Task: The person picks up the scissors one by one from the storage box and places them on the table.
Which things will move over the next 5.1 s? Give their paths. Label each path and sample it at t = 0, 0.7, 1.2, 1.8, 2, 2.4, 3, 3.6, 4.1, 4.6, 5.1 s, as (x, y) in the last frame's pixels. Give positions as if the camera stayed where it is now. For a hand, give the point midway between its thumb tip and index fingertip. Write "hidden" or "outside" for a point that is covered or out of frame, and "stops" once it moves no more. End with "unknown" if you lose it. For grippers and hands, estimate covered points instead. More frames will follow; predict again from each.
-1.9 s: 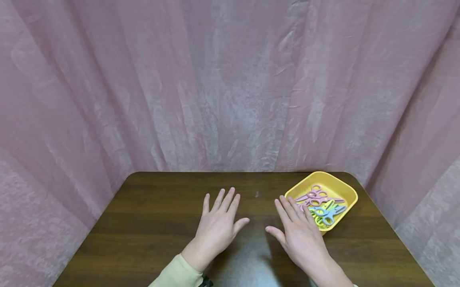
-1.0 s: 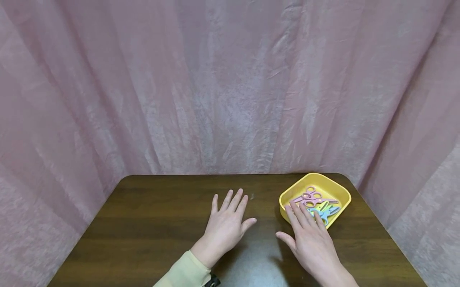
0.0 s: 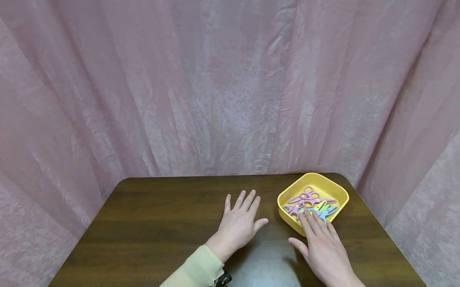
yellow plastic storage box: (313, 203) (313, 203) (313, 203) (312, 203) (308, 204) (302, 203) (292, 202) (283, 202) (276, 201) (270, 201) (262, 202)
left hand: (261, 207) (273, 209) (281, 213) (281, 217) (279, 218) (275, 220) (268, 221) (261, 224) (256, 225) (251, 226) (243, 228)
right hand: (291, 226) (295, 229) (295, 232) (294, 232) (294, 233) (291, 233) (286, 233) (281, 232) (276, 232) (271, 232) (264, 232)

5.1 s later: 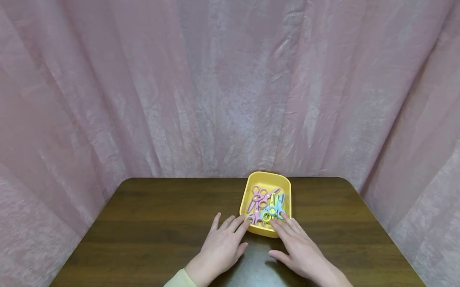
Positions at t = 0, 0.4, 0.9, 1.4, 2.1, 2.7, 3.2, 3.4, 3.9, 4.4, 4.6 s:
yellow plastic storage box: (266, 204) (261, 205) (256, 204) (250, 205) (245, 206) (242, 208) (243, 209) (243, 211) stops
pink scissors: (267, 197) (267, 197) (267, 197) (267, 197) (267, 197) (267, 197) (267, 197) (267, 197) (267, 197) (253, 204) (252, 203)
left hand: (246, 231) (242, 232) (237, 232) (229, 233) (227, 231) (226, 235) (227, 224) (229, 220) (238, 212) (242, 209) (241, 210)

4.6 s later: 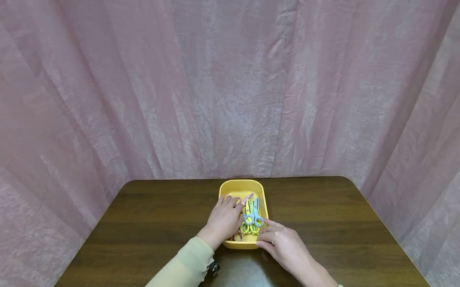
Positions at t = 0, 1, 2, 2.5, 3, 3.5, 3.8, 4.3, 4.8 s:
pink scissors: (244, 203) (243, 204) (239, 205) (228, 202) (218, 198) (213, 197) (206, 201) (197, 207) (196, 211)
left hand: (241, 210) (241, 211) (239, 208) (234, 204) (221, 206) (213, 207) (208, 206) (198, 215) (198, 222)

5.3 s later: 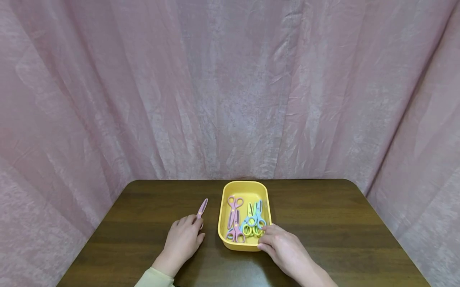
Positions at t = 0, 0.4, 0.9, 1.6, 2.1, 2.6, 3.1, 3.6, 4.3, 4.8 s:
pink scissors: (200, 214) (199, 214) (196, 212) (186, 207) (178, 204) (169, 202) (159, 201) (149, 200) (135, 199) (130, 198)
left hand: (201, 229) (201, 232) (200, 229) (192, 222) (185, 217) (177, 214) (168, 212) (158, 209) (145, 207) (140, 207)

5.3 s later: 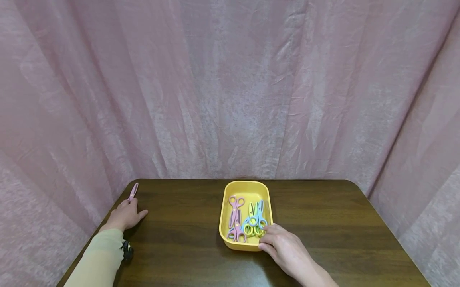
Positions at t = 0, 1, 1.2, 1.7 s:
left hand: (140, 205) (139, 202) (144, 200) (162, 196)

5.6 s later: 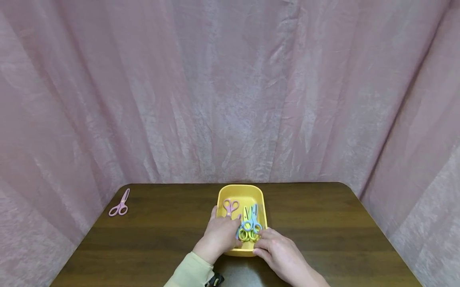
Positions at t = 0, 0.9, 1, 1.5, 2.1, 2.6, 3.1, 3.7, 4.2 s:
pink scissors: (234, 227) (233, 227) (233, 227) (230, 222) (224, 214) (215, 211) (204, 213) (197, 221) (195, 223)
left hand: (237, 234) (233, 224) (234, 222) (231, 214) (223, 214) (211, 212) (200, 213) (194, 219) (191, 221)

